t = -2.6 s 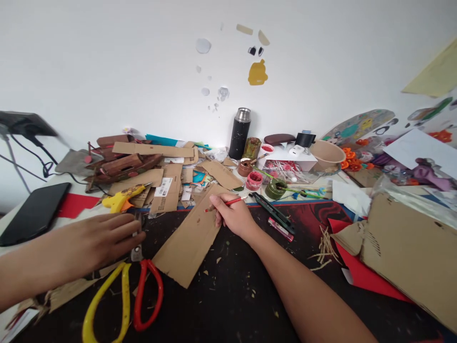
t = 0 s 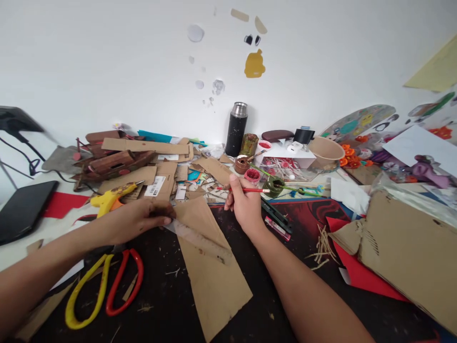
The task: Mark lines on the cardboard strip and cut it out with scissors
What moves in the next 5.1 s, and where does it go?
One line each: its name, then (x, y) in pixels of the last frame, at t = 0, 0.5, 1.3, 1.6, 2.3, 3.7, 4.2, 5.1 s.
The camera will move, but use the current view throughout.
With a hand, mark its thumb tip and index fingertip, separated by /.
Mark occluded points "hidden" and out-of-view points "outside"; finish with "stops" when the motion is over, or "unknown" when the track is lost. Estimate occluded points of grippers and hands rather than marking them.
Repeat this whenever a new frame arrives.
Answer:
wide brown cardboard strip: (210, 264) (217, 269) stops
red pencil: (247, 190) (234, 195) (227, 198) (228, 198) (227, 199) (227, 200) stops
clear plastic ruler: (199, 240) (214, 258) (208, 259) (206, 262) (205, 261) (205, 258) stops
left hand: (171, 217)/(174, 224) (191, 222)/(191, 228) (191, 265)/(205, 251) (188, 265)/(203, 251) (192, 267)/(202, 237) stops
right hand: (230, 171)/(225, 189) (218, 180)/(216, 199) (211, 186)/(209, 204) (210, 186)/(210, 203) (209, 187)/(209, 204) (206, 189)/(209, 208) (206, 190)/(207, 207) (204, 192)/(206, 208)

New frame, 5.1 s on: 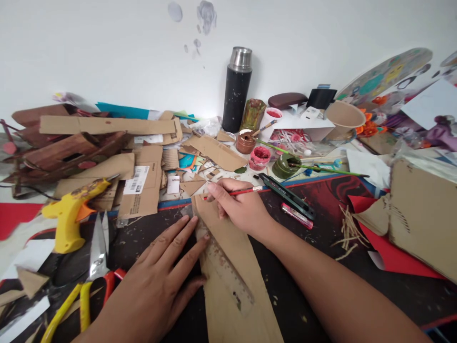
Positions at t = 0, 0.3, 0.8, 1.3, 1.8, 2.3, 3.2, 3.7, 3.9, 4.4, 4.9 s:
right hand: (205, 183)/(209, 203) (206, 182)/(210, 201) (207, 179)/(209, 200) (212, 175)/(214, 198) (209, 176)/(211, 199) (207, 179)/(210, 200) (207, 183)/(209, 201) stops

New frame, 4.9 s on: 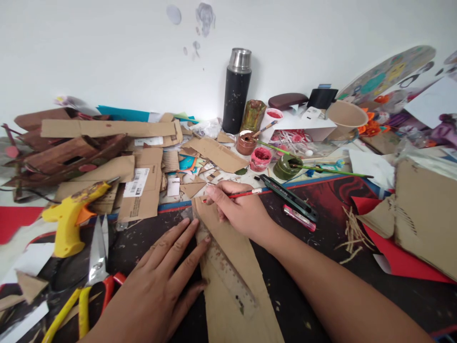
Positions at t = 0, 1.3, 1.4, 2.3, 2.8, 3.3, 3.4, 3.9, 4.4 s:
red pencil: (233, 195) (233, 198) (233, 200) (228, 204) stops
right hand: (204, 186)/(207, 205) (204, 188)/(207, 207) (203, 192)/(206, 209) (201, 196)/(203, 214) stops

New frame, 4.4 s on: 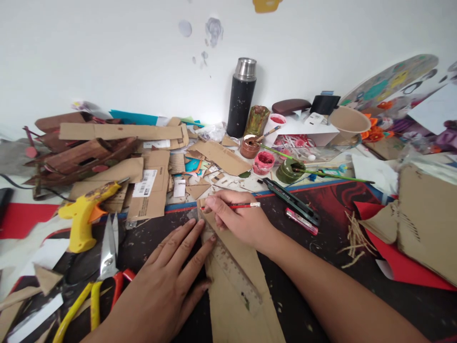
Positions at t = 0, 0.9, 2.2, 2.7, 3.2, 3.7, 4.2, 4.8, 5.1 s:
red pencil: (231, 206) (231, 207) (233, 211) (236, 216) (237, 217) (237, 219) (243, 201) (242, 195) (235, 191)
clear plastic ruler: (225, 261) (225, 260) (225, 259) (225, 259) (224, 259) (224, 259) (222, 273) (225, 289) (231, 291)
left hand: (209, 276)/(215, 239) (208, 273)/(216, 240) (209, 273)/(215, 240) (208, 273)/(216, 238) (209, 274)/(215, 238) (209, 274)/(215, 237) (207, 276)/(213, 247) (209, 280)/(221, 255) (215, 285)/(227, 255)
right hand: (206, 198)/(206, 213) (205, 198)/(209, 219) (207, 200)/(209, 221) (207, 202)/(216, 227) (203, 208)/(219, 235) (199, 210)/(225, 236) (213, 188)/(215, 210) (218, 178)/(219, 203) (211, 176)/(212, 198)

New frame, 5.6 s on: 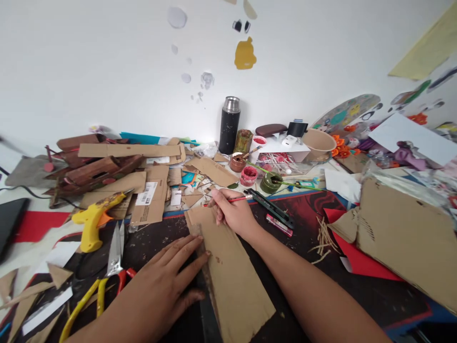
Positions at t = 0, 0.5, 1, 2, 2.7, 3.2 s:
clear plastic ruler: (204, 287) (197, 274) (197, 273) (197, 269) stops
left hand: (203, 289)/(210, 254) (197, 260)/(203, 236) (198, 263)/(204, 236) (198, 261)/(201, 238) stops

